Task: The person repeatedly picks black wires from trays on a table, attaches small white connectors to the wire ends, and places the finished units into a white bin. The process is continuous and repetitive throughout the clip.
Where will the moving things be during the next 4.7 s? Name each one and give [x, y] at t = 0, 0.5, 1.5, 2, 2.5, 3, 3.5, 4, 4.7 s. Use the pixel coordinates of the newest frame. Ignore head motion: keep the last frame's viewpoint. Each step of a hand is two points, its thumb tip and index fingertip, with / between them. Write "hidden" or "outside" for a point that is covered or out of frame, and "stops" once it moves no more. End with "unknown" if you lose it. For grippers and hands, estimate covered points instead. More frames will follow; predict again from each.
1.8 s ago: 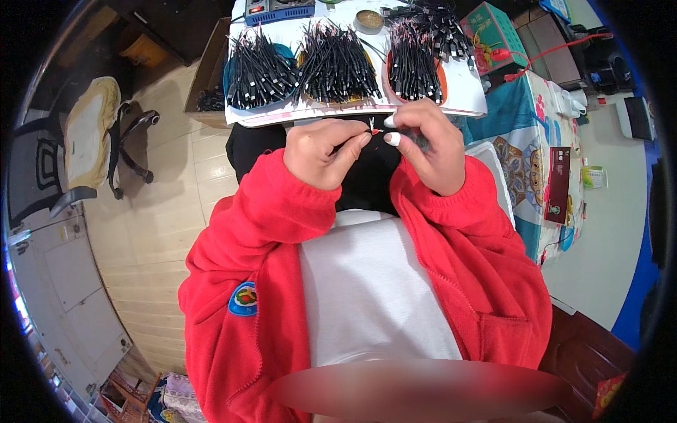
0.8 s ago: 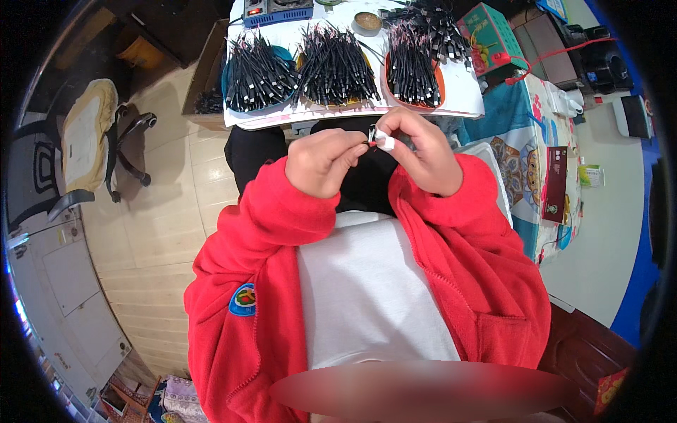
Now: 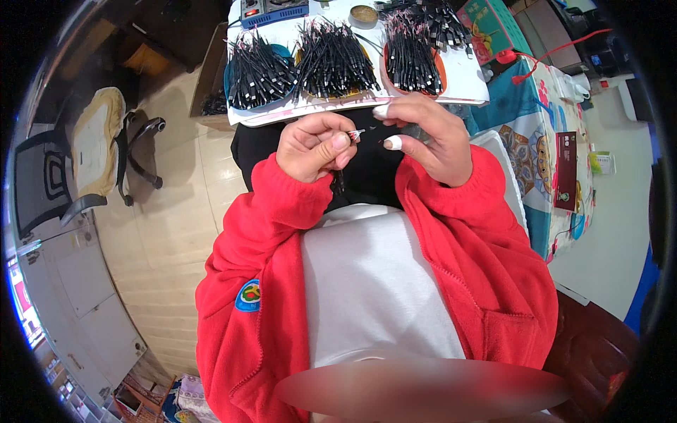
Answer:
bundle of black cables: [344, 159] [365, 136] [355, 164] [360, 184] [372, 140] [364, 21] [356, 51] [356, 54] hidden
left hand: [341, 139]/[351, 129] [353, 138]/[358, 130] [354, 147]/[369, 143] [365, 151]/[383, 155] [361, 139]/[370, 135] [356, 19]/[360, 18] [359, 18]/[358, 14] [360, 21]/[360, 18] outside
right hand: [393, 140]/[390, 119] [374, 132]/[367, 130] [387, 134]/[381, 118] [387, 154]/[393, 143] [384, 139]/[389, 131] [405, 91]/[397, 87] [392, 103]/[386, 100] [392, 96]/[386, 99] [381, 110]/[377, 110]

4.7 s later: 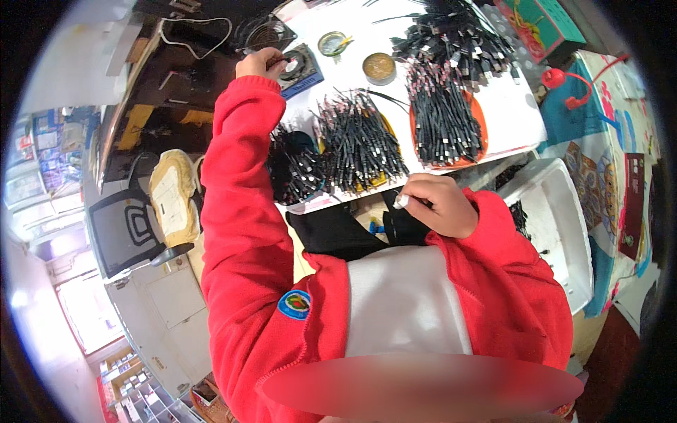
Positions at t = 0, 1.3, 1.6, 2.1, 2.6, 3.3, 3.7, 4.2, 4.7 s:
bundle of black cables: hidden [287, 129] [418, 260] [571, 226] hidden hidden hidden hidden hidden
bundle of black cables: hidden hidden hidden hidden hidden hidden [257, 134] [305, 132] [300, 134]
left hand: [283, 63]/[281, 57] [285, 134]/[281, 123] [434, 305]/[450, 269] [382, 238]/[390, 226] [289, 156]/[283, 156] [290, 129]/[285, 132] [260, 139]/[256, 140] [299, 139]/[302, 125] [295, 143]/[302, 131]
right hand: [408, 200]/[405, 199] [379, 215]/[372, 199] [390, 282]/[381, 260] [566, 247]/[565, 247] [515, 206]/[520, 209] [477, 203]/[488, 209] [340, 125]/[333, 119] [331, 123]/[323, 124] [323, 122]/[320, 122]

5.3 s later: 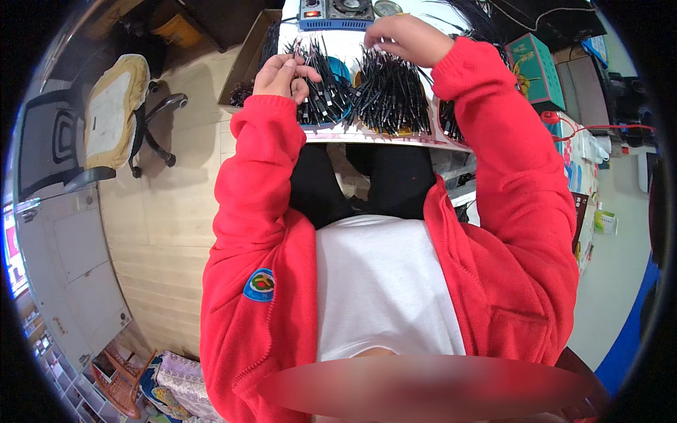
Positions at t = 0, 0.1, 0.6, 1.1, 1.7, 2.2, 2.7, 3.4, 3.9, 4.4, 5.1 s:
bundle of black cables: [295, 59] [298, 61] [326, 104] [355, 104] [389, 148] [410, 149] [407, 155] [405, 179] [405, 178] [419, 182] [419, 149]
left hand: [289, 60]/[300, 60] [294, 63]/[305, 63] [322, 106]/[330, 105] [348, 111]/[352, 105] [385, 130]/[394, 128] [407, 153]/[406, 143] [399, 151]/[403, 143] [398, 157]/[411, 171] [400, 165]/[409, 181] [417, 183]/[423, 182] [419, 151]/[425, 154]
right hand: [377, 46]/[368, 41] [381, 64]/[370, 62] [388, 81]/[376, 83] [405, 70]/[392, 63] [401, 192]/[394, 183] [428, 149]/[426, 140] [430, 151]/[428, 143] [429, 157]/[424, 151] [427, 163]/[421, 152] [435, 171]/[418, 159] [465, 102]/[467, 106]

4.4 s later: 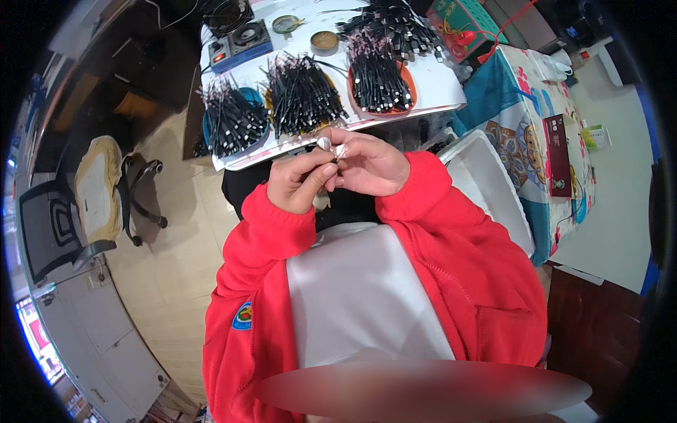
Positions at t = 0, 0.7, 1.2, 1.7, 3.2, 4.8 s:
bundle of black cables: [332, 164] [329, 134] [313, 127] [319, 120] [254, 256] [338, 242]
left hand: [331, 165]/[340, 162] [328, 136]/[339, 136] [304, 105]/[317, 101] [314, 119]/[325, 115] [249, 262]/[255, 267] [331, 248]/[333, 247]
right hand: [341, 147]/[321, 143] [381, 74]/[388, 77] [362, 131]/[358, 128] [349, 132]/[346, 124] [409, 212]/[381, 215] [303, 233]/[293, 233]

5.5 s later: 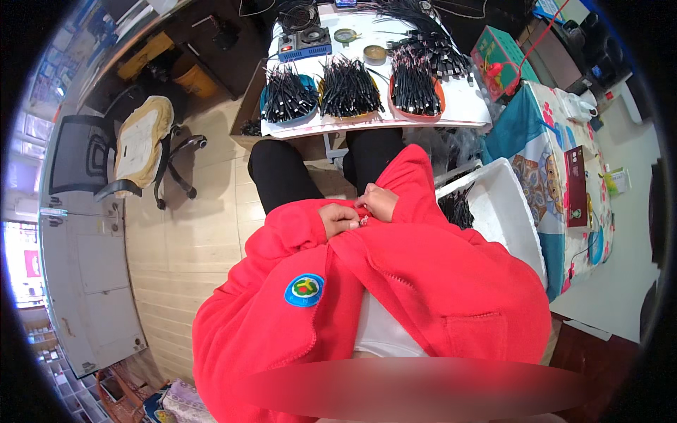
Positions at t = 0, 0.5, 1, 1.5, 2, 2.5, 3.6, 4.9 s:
bundle of black cables: [362, 221] [367, 222] [333, 171] [336, 103] [315, 90] [300, 127] [348, 107] [350, 121]
left hand: [357, 225]/[355, 231] [360, 226]/[363, 232] [327, 176]/[331, 184] [331, 104]/[338, 112] [312, 71]/[321, 78] [293, 93]/[304, 100] [343, 112]/[348, 115] [346, 125]/[358, 133]
right hand: [368, 202]/[360, 199] [360, 191]/[356, 185] [407, 124]/[401, 130] [442, 32]/[448, 31] outside [320, 180]/[322, 176] [359, 102]/[357, 99] [357, 110]/[352, 109]

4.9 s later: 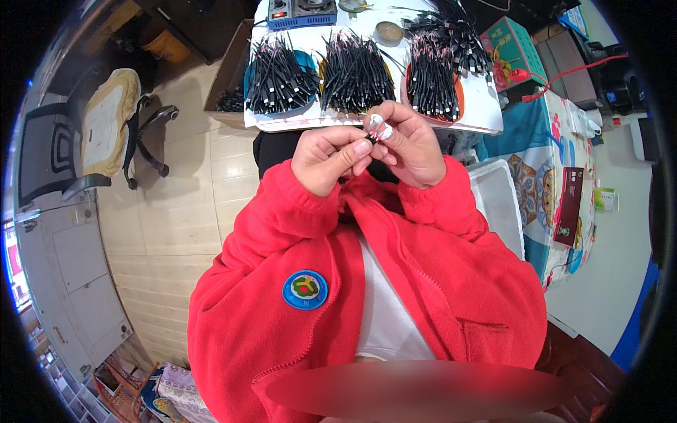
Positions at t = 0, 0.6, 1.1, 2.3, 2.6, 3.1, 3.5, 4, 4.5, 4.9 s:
bundle of black cables: [371, 139] [373, 138] [372, 148] [369, 144] [370, 142] [368, 143] [368, 141] [356, 157] [374, 152] [372, 153]
left hand: [365, 144]/[378, 154] [364, 142]/[379, 147] [363, 148]/[373, 164] [363, 148]/[374, 150] [364, 146]/[373, 151] [362, 147]/[374, 151] [361, 146]/[369, 153] [352, 158]/[362, 167] [368, 160]/[369, 155] [365, 160]/[368, 158]
right hand: [383, 128]/[374, 123] [376, 127]/[366, 115] [374, 135]/[365, 126] [375, 131]/[371, 122] [373, 130]/[367, 110] [373, 134]/[365, 98] [379, 123]/[376, 133] [400, 147]/[395, 123] [388, 156]/[386, 146] [395, 157]/[397, 144]

